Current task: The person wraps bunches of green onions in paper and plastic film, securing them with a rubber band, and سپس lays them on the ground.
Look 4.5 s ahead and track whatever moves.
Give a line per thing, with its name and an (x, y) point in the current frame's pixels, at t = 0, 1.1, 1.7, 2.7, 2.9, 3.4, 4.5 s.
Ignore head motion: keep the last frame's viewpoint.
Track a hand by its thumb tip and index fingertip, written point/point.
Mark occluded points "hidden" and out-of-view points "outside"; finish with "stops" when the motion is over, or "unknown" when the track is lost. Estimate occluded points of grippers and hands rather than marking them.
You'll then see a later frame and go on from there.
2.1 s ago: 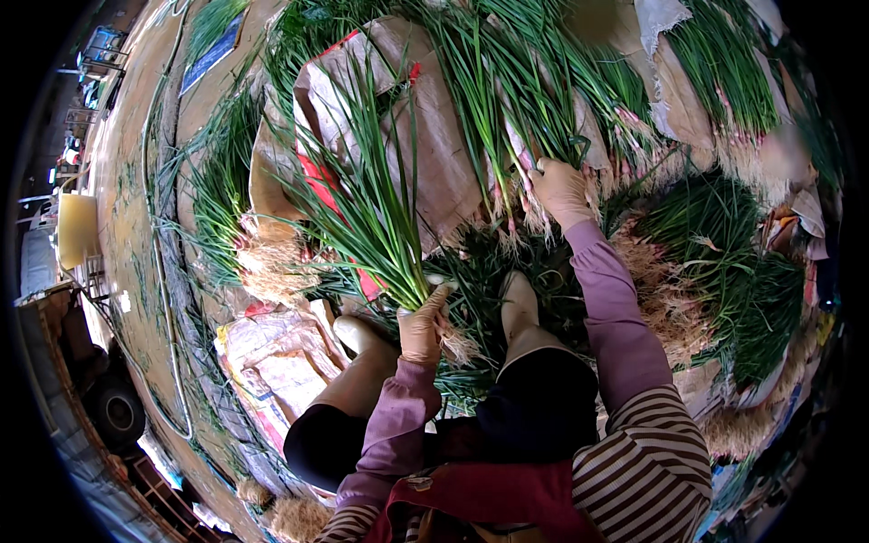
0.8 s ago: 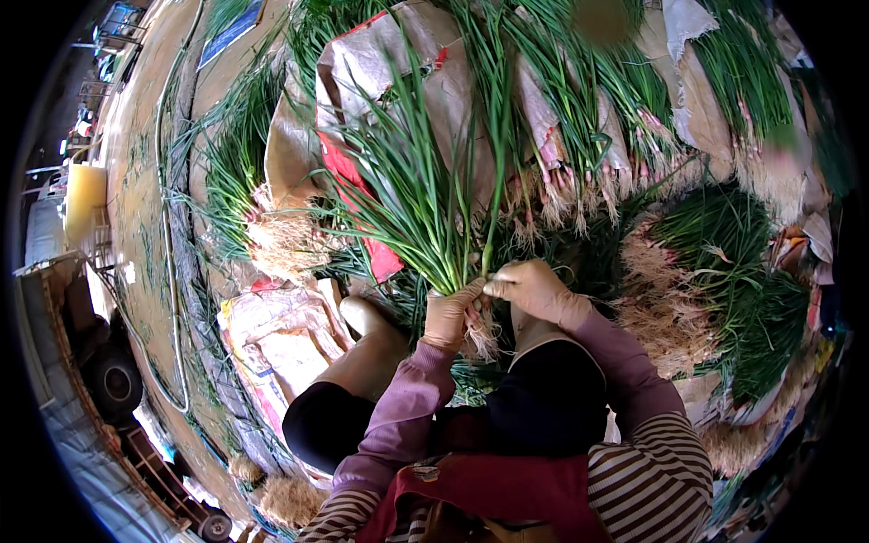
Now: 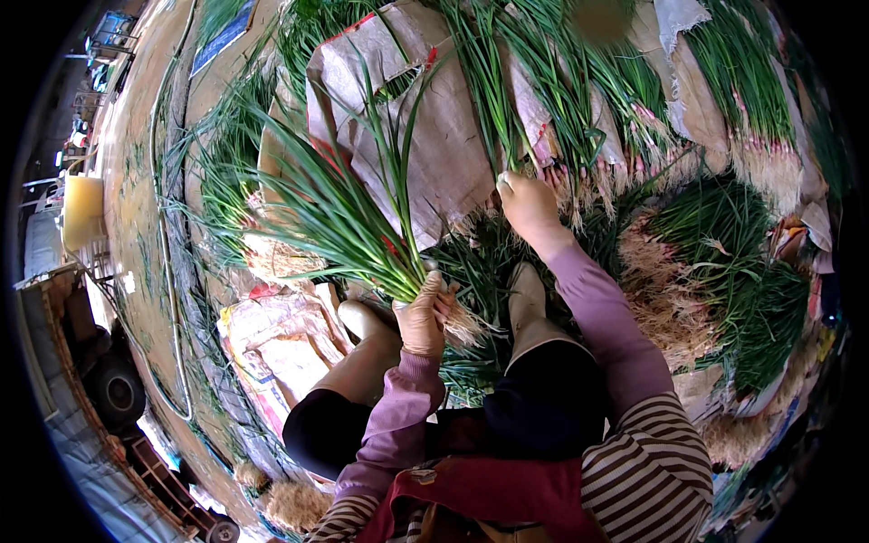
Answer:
bunch of green onions: (371, 244) (391, 250) (379, 236) (415, 231) (390, 234) (425, 232) (360, 227)
left hand: (433, 275)/(433, 272) (448, 278)/(450, 280) (438, 281)/(436, 278) (467, 279)/(464, 278) (449, 279)/(449, 277) (478, 280)/(477, 266) (421, 268)/(433, 276)
right hand: (500, 192)/(506, 198) (504, 262)/(515, 259) (535, 188)/(535, 170) (511, 285)/(515, 277) (541, 253)/(541, 250) (499, 289)/(506, 283) (555, 175)/(561, 168)

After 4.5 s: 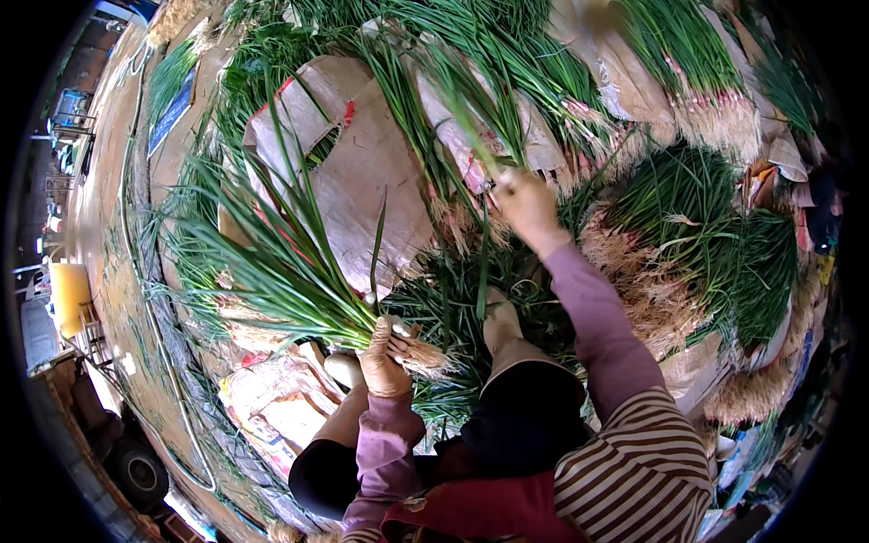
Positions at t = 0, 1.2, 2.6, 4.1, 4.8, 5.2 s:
bunch of green onions: (315, 292) (373, 280) (327, 275) (334, 265) (350, 267) (365, 276)
handful of loose green onions: hidden hidden (522, 75) (477, 98) (474, 118) (474, 118)
left hand: (378, 319)/(392, 324) (439, 317)/(441, 305) (388, 326)/(396, 316) (394, 314)/(398, 308) (417, 311)/(426, 318) (430, 305)/(434, 303)
right hand: (496, 196)/(501, 187) (447, 276)/(452, 272) (501, 248)/(508, 246) (529, 125)/(521, 134) (488, 198)/(499, 192) (446, 308)/(454, 306)

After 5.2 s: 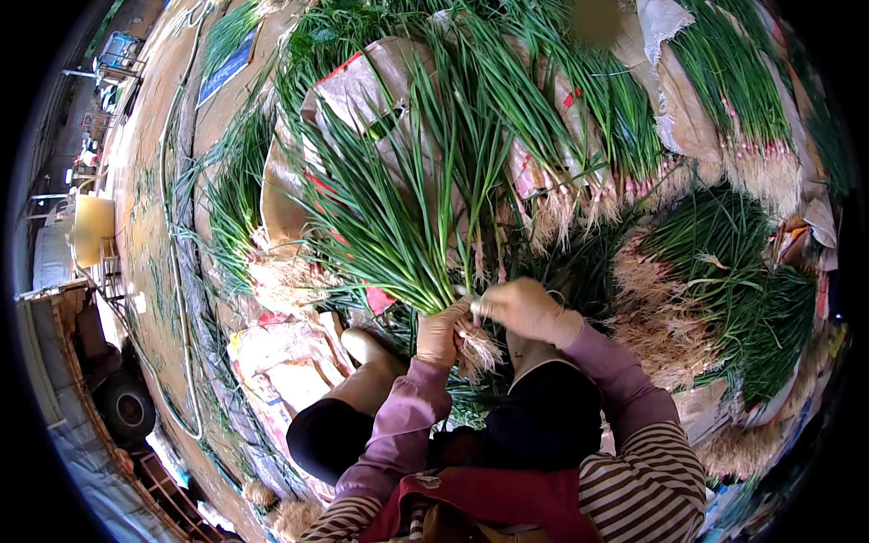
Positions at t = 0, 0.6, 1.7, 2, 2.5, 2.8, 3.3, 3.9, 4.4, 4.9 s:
bunch of green onions: (407, 255) (406, 253) (397, 254) (416, 253) (427, 260) (427, 262) (418, 256) (433, 260) (429, 260) (436, 259)
left hand: (466, 295)/(469, 294) (458, 305)/(465, 308) (453, 312)/(455, 301) (464, 298)/(477, 296) (479, 307)/(487, 315) (475, 311)/(487, 317) (471, 309)/(477, 308) (478, 311)/(491, 310) (471, 312)/(475, 300) (474, 313)/(479, 300)
right hand: (481, 302)/(488, 301) (523, 284)/(525, 286) (566, 204)/(570, 201) (525, 263)/(527, 261) (491, 271)/(505, 273) (486, 289)/(493, 293) (571, 170)/(575, 167) (488, 275)/(494, 283) (554, 263)/(561, 268) (572, 202)/(561, 202)

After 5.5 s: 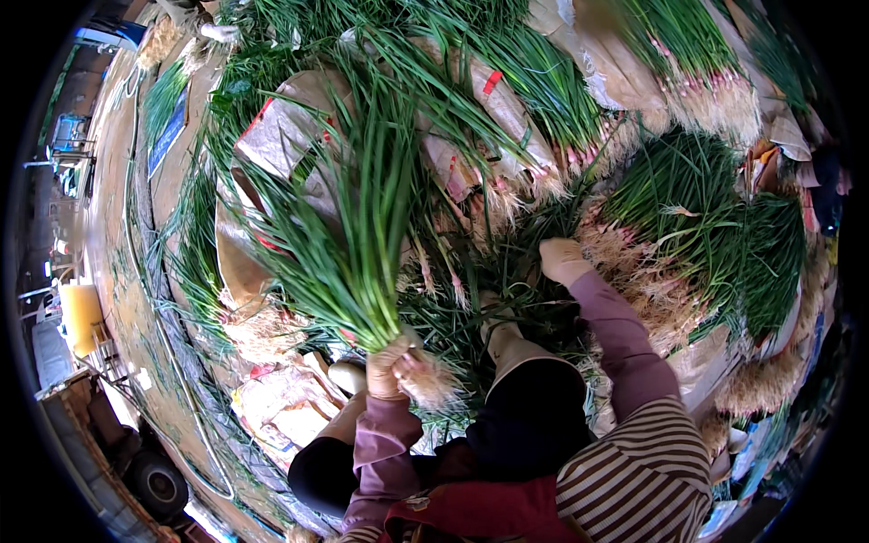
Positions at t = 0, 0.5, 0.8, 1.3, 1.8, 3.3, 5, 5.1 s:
bunch of green onions: (353, 285) (362, 288) (373, 280) (366, 285) (358, 283) (206, 293) hidden hidden
beige woven sack with red and yellow print: (240, 265) (240, 265) (240, 265) (240, 265) (240, 265) (240, 265) (289, 168) (278, 177)
left hand: (405, 336)/(408, 328) (418, 330)/(416, 314) (425, 327)/(437, 328) (415, 335)/(422, 322) (414, 325)/(424, 323) (222, 292)/(204, 305) (366, 266)/(363, 242) (364, 285)/(357, 259)
right hand: (542, 263)/(547, 260) (499, 179)/(501, 182) (426, 307)/(438, 306) (458, 286)/(445, 268) (435, 287)/(431, 287) (275, 275)/(269, 268) (275, 200)/(279, 203) (264, 204)/(267, 206)

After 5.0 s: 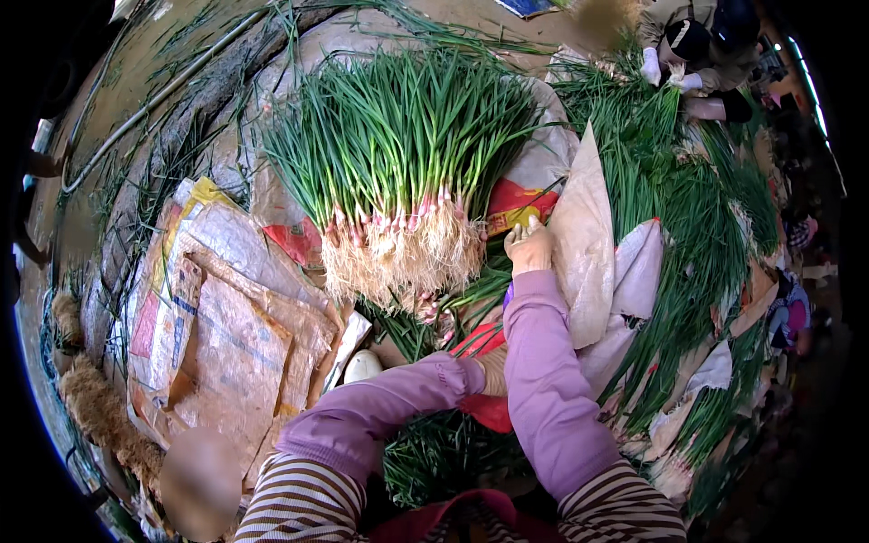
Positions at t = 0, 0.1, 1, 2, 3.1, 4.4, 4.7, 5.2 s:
large stack of green onions: (401, 183) (401, 183) (401, 183) (332, 262) (248, 313) (248, 321) stops
beige woven sack with red and yellow print: (577, 238) (571, 230) (516, 158) (359, 308) (248, 327) (250, 332) stops
left hand: (529, 371)/(548, 357) (521, 385)/(541, 368) (268, 222)/(250, 222) (388, 329)/(391, 322) (296, 401)/(253, 365) (315, 415)/(314, 404) (323, 446)/(325, 438) (339, 480)/(337, 472)
right hand: (529, 215)/(524, 219) (527, 206)/(522, 208) (570, 105)/(566, 110) (368, 311)/(370, 307) (248, 336)/(242, 324) (253, 313)/(253, 301) (260, 326)/(261, 314) (257, 322)/(259, 308)

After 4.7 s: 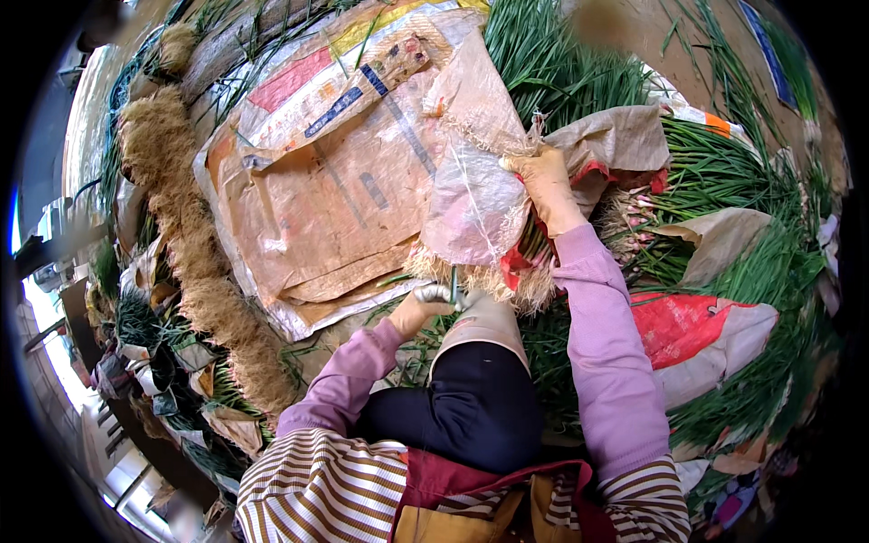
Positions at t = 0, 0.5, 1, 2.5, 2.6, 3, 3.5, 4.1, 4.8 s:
large stack of green onions: (523, 156) (523, 157) (536, 149) (541, 149) (545, 151) (531, 146) (556, 157) (547, 152) (547, 164)
beige woven sack with red and yellow print: (486, 163) (485, 164) (499, 156) (527, 129) (532, 131) (500, 123) (540, 134) (534, 124) (546, 125)
left hand: (450, 309)/(457, 302) (411, 343)/(411, 333) (405, 249)/(405, 239) (540, 162)/(561, 165) (538, 150)/(569, 154) (548, 175)/(554, 166) (517, 174)/(521, 169) (556, 155)/(555, 149) (537, 143)/(538, 135)
right hand: (505, 162)/(508, 151) (506, 156)/(509, 144) (513, 166)/(513, 157) (541, 157)/(543, 145) (548, 159)/(553, 149) (557, 183)/(556, 183) (604, 257)/(599, 246) (532, 228)/(521, 220) (579, 206)/(573, 195)

